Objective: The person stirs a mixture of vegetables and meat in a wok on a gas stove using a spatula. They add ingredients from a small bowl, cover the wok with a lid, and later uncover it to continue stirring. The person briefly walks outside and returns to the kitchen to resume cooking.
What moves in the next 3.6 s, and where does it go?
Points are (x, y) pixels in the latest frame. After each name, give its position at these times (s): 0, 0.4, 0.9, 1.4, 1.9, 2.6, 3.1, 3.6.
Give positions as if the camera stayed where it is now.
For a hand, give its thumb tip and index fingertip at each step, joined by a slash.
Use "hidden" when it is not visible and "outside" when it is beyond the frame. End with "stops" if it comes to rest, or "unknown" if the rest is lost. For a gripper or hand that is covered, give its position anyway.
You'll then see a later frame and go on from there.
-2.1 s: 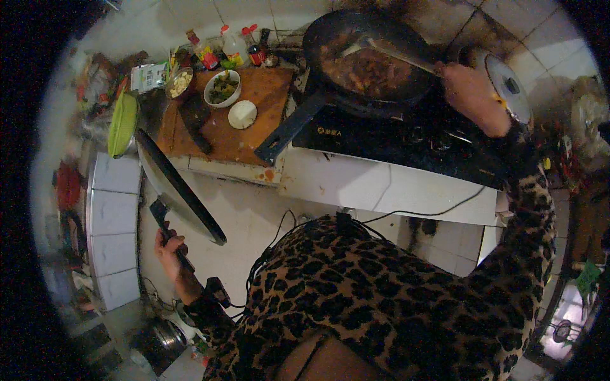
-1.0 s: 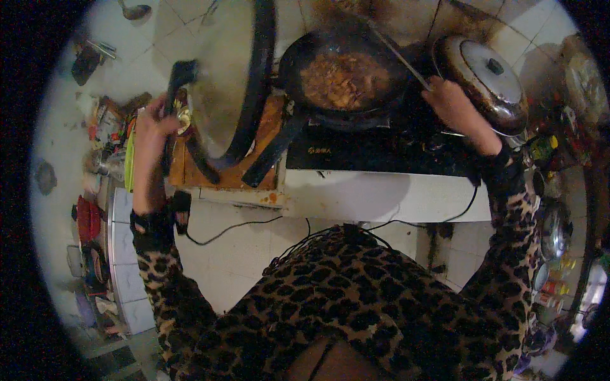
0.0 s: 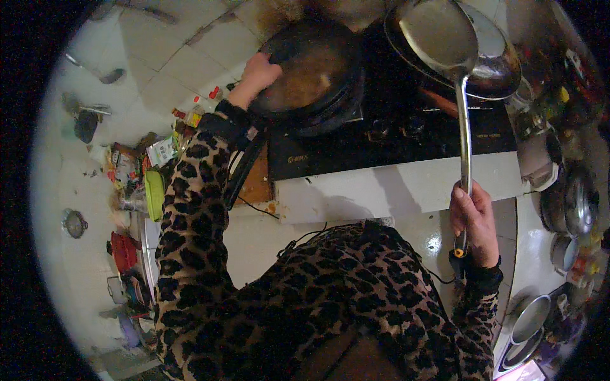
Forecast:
long metal spatula: (463, 110) (442, 102) (316, 122) (139, 253) (242, 167) (258, 170) stops
left hand: (275, 69)/(271, 64) (279, 74)/(271, 63) (244, 271)/(241, 262) (199, 292)/(192, 282) (262, 214)/(257, 206) (251, 218)/(242, 212) (244, 283)/(248, 282) (290, 294)/(290, 294)
right hand: (459, 189)/(457, 198) (442, 182)/(443, 187) (341, 222)/(345, 216) (176, 303)/(166, 281) (350, 286)/(354, 270) (354, 291)/(358, 277) (299, 283)/(300, 274) (300, 292)/(303, 282)

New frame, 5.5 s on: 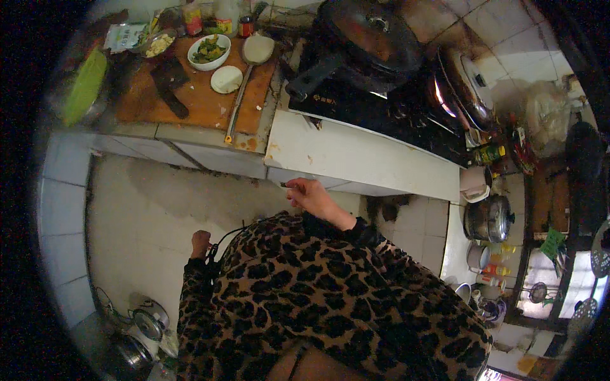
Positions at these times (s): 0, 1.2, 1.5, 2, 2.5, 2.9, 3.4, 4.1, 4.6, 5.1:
left hand: (209, 236)/(207, 237) (205, 204)/(205, 209) (197, 210)/(197, 214) (197, 219)/(196, 223) (197, 223)/(197, 228) (198, 225)/(198, 230) (201, 225)/(201, 231) (210, 250)/(211, 254) (212, 251)/(208, 246) (213, 245)/(209, 244)
right hand: (290, 192)/(289, 185) (289, 193)/(289, 188) (291, 193)/(289, 187) (286, 193)/(284, 188) (290, 195)/(290, 192) (289, 197)/(291, 194) (307, 159)/(313, 149) (286, 118)/(291, 118) (287, 137)/(290, 130) (311, 173)/(312, 167)

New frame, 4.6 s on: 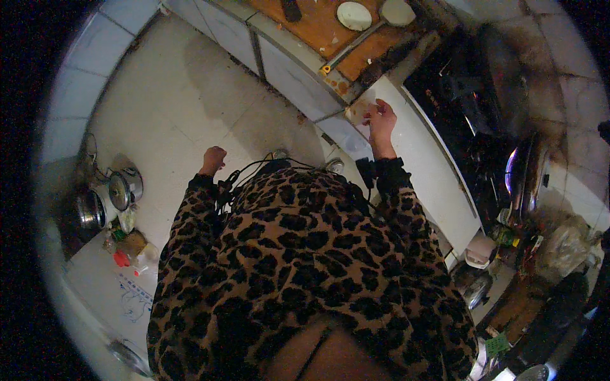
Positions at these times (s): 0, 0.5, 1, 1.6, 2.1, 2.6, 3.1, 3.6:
purple cloth: (408, 373) (408, 373) (408, 373) (408, 373) (479, 366) (403, 71) hidden hidden
left hand: (222, 164)/(221, 157) (226, 159)/(223, 156) (261, 177)/(257, 181) (269, 162)/(272, 166) (281, 142)/(281, 144) (169, 75)/(168, 82) outside outside
right hand: (370, 106)/(376, 100) (373, 155)/(376, 150) (419, 266)/(422, 263) (431, 337)/(433, 338) (471, 358)/(474, 360) (443, 249)/(441, 234) outside outside

